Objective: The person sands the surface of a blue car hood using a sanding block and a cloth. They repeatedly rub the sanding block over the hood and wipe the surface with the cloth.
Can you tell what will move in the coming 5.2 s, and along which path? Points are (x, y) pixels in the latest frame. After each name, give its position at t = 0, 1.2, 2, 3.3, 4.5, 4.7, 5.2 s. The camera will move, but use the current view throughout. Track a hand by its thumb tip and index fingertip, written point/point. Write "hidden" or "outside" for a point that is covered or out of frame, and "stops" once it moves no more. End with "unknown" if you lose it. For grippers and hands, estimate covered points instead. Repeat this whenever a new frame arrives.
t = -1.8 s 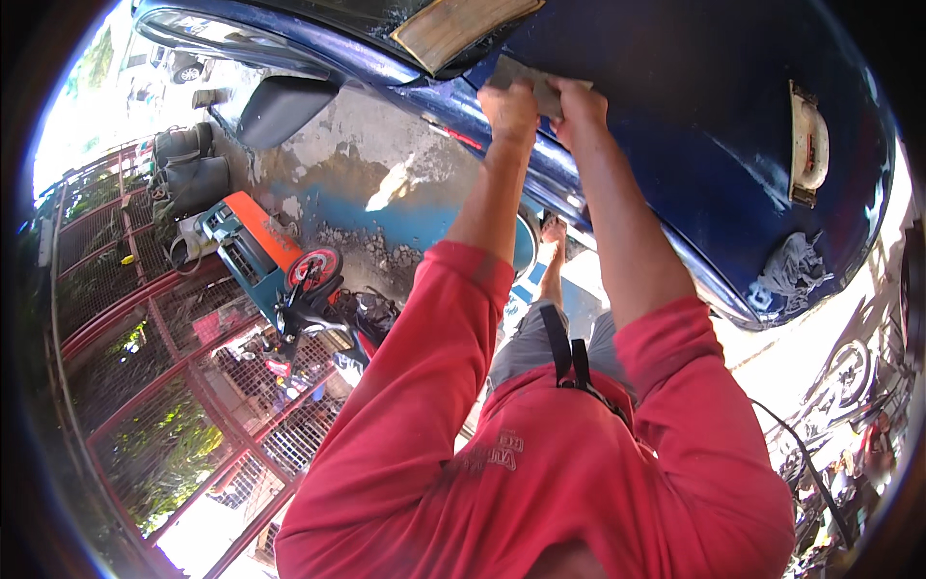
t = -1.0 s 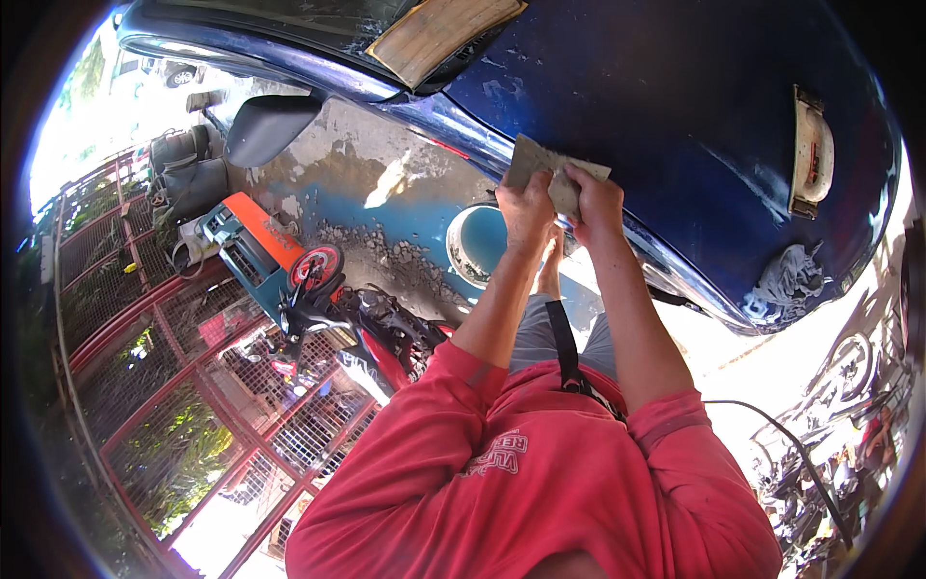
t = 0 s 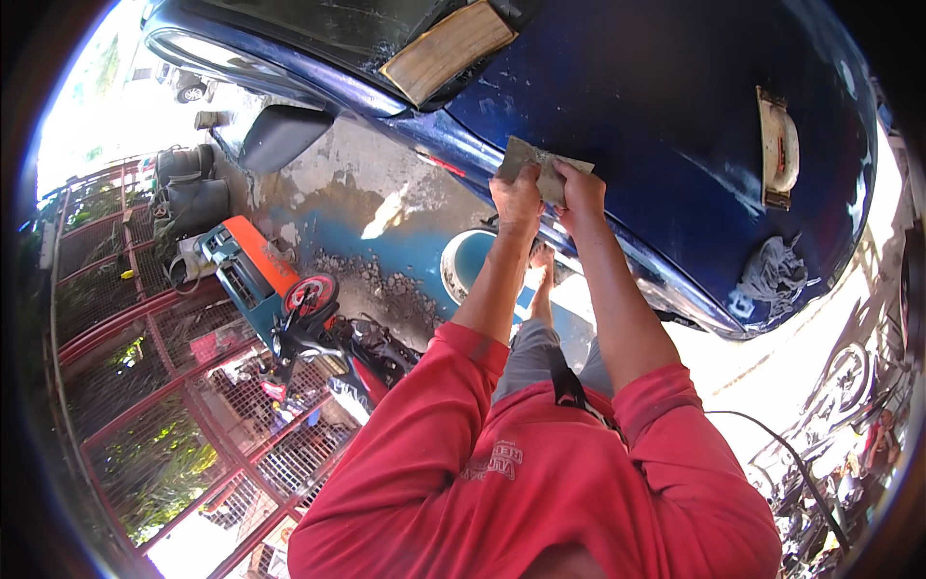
gray-brown sanding sheet: (546, 169) (530, 143) (504, 121) (495, 125) (516, 70) (531, 142) (506, 149)
left hand: (531, 157)/(533, 161) (512, 120)/(515, 119) (494, 135)/(500, 133) (480, 113)/(484, 114) (509, 65)/(510, 73) (522, 137)/(524, 139) (486, 149)/(486, 143)
right hand: (553, 148)/(554, 150) (540, 116)/(545, 118) (509, 127)/(515, 129) (504, 109)/(511, 111) (530, 64)/(532, 69) (543, 128)/(545, 132) (509, 131)/(516, 137)

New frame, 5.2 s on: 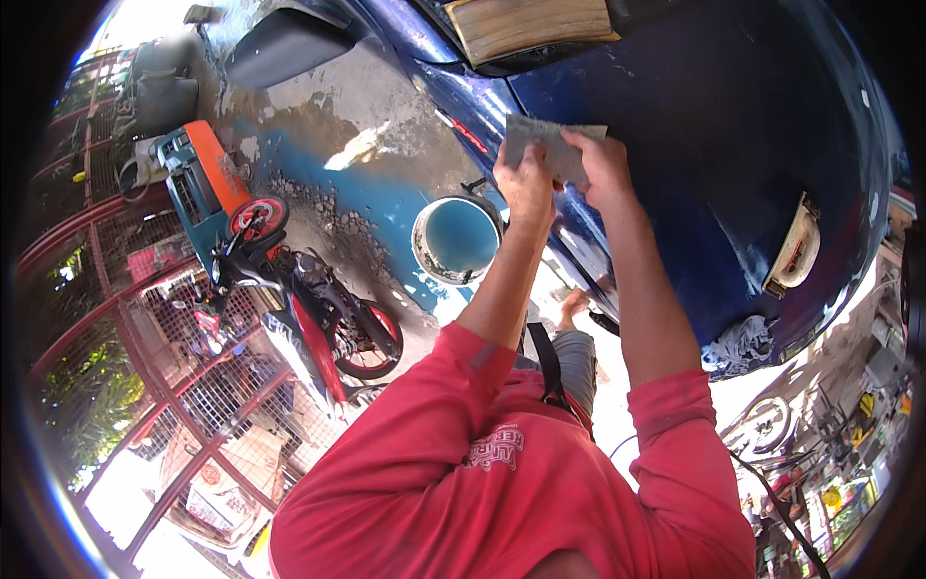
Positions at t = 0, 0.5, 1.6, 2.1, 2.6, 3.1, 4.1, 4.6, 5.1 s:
gray-brown sanding sheet: (554, 148) (560, 159) (559, 88) (569, 81) (555, 87) (579, 73) (597, 224) (599, 188) (597, 159)
left hand: (537, 143)/(536, 134) (542, 154)/(538, 144) (545, 87)/(546, 84) (560, 81)/(558, 79) (567, 63)/(562, 73) (572, 64)/(567, 73) (594, 217)/(567, 192) (593, 177)/(575, 148) (592, 155)/(580, 134)
right hand: (565, 130)/(565, 136) (566, 140)/(570, 143) (569, 91)/(571, 98) (583, 85)/(581, 87) (585, 84)/(582, 87) (592, 74)/(587, 80) (620, 211)/(612, 217) (616, 168)/(613, 172) (610, 155)/(607, 160)

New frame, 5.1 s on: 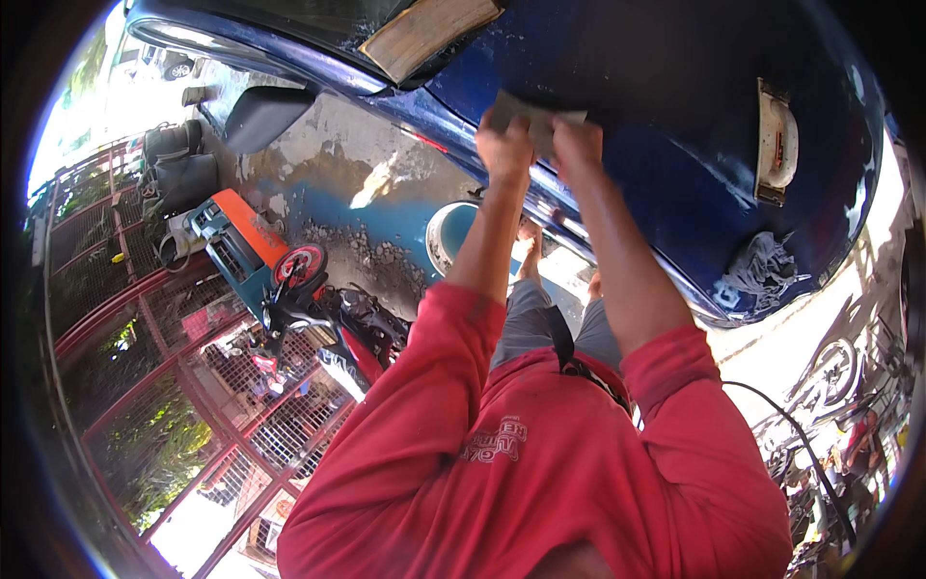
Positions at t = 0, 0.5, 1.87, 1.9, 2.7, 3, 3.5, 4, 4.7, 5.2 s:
gray-brown sanding sheet: (535, 124) (519, 135) (494, 84) (495, 83) (489, 62) (484, 53) (501, 44) (506, 94) (557, 245) (627, 266)
left hand: (523, 121)/(511, 108) (504, 129)/(492, 112) (482, 64)/(477, 56) (478, 63)/(475, 57) (474, 49)/(474, 48) (469, 51)/(469, 49) (491, 33)/(489, 32) (493, 84)/(487, 79) (553, 248)/(555, 247) (629, 264)/(625, 254)
right hand: (548, 117)/(550, 123) (536, 128)/(543, 132) (516, 75)/(520, 79) (519, 76)/(523, 80) (504, 57)/(505, 65) (500, 55)/(499, 59) (514, 50)/(518, 54) (522, 86)/(526, 98) (584, 260)/(587, 276) (666, 276)/(657, 276)

